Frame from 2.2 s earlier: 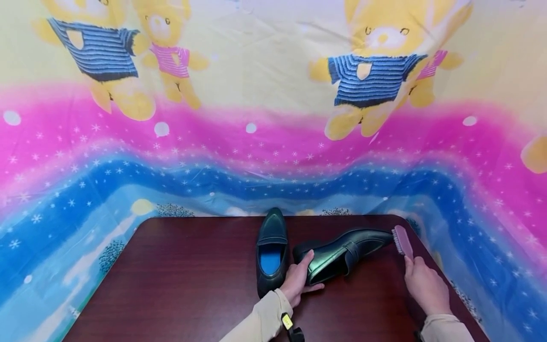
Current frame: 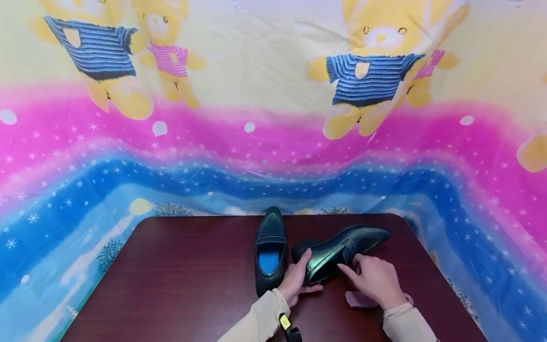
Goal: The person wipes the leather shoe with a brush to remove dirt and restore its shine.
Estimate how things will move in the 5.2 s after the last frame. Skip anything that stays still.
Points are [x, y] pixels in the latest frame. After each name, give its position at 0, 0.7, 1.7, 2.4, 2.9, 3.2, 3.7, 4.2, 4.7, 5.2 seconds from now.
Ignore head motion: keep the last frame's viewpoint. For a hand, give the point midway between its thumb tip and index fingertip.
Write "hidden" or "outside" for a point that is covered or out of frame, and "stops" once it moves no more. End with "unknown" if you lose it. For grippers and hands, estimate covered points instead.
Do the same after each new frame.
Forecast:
black leather loafer: [340, 252] [335, 243] [354, 237] [382, 234] [389, 237] [391, 242] stops
left hand: [312, 257] [315, 262] [343, 274] [378, 282] [391, 288] [388, 283] [394, 287] [401, 293] [378, 272] [306, 255]
right hand: [351, 270] [354, 247] [371, 231] [396, 224] [403, 229] [405, 233] [397, 234] [394, 236] [394, 235] [371, 254]

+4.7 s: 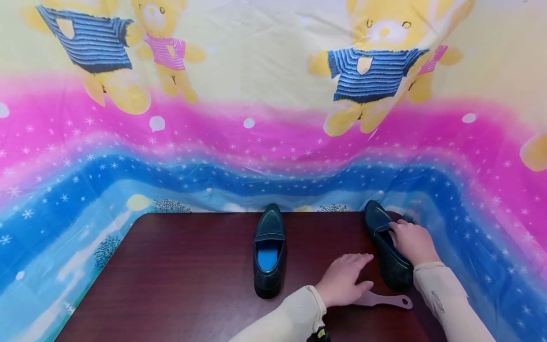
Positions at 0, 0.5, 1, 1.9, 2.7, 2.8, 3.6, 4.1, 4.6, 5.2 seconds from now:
black leather loafer: [269, 250] [269, 250] [269, 250] [270, 248] [271, 245] [272, 245] [280, 254] [283, 260] [283, 251] [283, 252]
pink shoe brush: [377, 299] [377, 299] [377, 299] [368, 297] [353, 281] [351, 279] [350, 274] [342, 264] [337, 257] [283, 257]
left hand: [377, 270] [305, 252] [277, 261] [278, 273] [262, 269] [261, 269] [256, 255] [257, 249] [258, 246] [254, 250]
right hand: [393, 233] [370, 252] [372, 296] [373, 301] [364, 287] [363, 284] [360, 279] [355, 271] [350, 266] [297, 263]

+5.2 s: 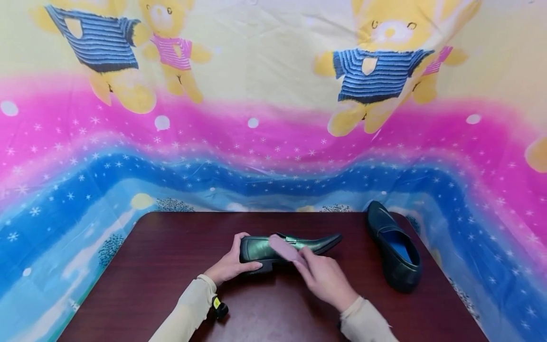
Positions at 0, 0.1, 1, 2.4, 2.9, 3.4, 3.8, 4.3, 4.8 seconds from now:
pink shoe brush: [293, 255] [280, 255] [257, 257] [261, 253] [277, 247] [258, 259] [272, 256] [278, 255] [256, 256]
right hand: [301, 263] [288, 264] [265, 264] [269, 261] [284, 258] [266, 269] [281, 266] [286, 267] [264, 267]

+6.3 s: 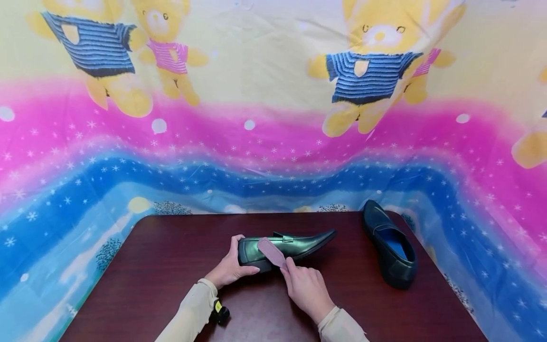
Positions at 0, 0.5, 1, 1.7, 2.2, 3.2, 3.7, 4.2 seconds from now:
pink shoe brush: [279, 259] [298, 253] [302, 250] [297, 255] [313, 245] [301, 254] [312, 248] [308, 243]
right hand: [289, 271] [308, 266] [310, 263] [304, 266] [320, 258] [309, 266] [320, 259] [315, 254]

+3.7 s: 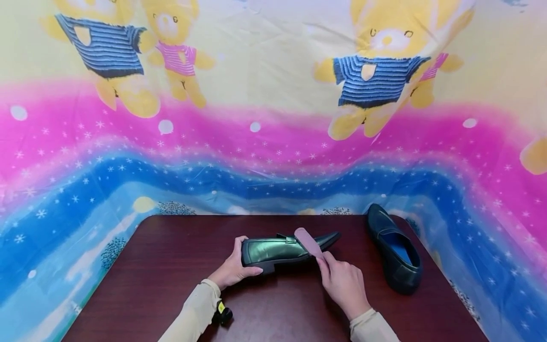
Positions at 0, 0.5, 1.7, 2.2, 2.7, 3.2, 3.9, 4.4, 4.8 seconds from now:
pink shoe brush: [315, 251] [312, 246] [314, 250] [335, 244] [319, 248] [311, 255] [331, 246] [312, 255] [326, 246]
right hand: [324, 262] [319, 257] [320, 257] [340, 250] [325, 256] [317, 264] [337, 255] [319, 266] [331, 254]

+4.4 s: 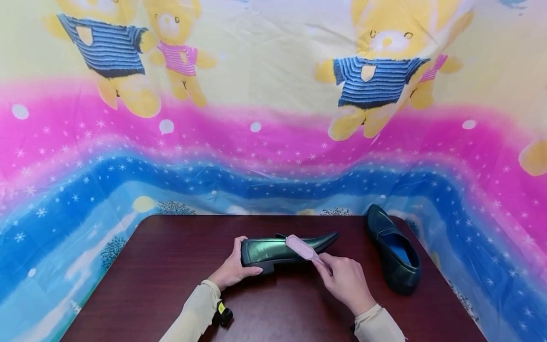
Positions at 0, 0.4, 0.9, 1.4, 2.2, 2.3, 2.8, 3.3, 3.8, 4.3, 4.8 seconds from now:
pink shoe brush: [311, 255] [325, 246] [326, 245] [339, 241] [328, 244] [331, 242] [344, 236] [324, 246] [344, 237] [329, 243] [341, 240]
right hand: [319, 266] [330, 254] [331, 253] [343, 246] [334, 250] [338, 249] [350, 243] [330, 252] [349, 245] [336, 250] [347, 247]

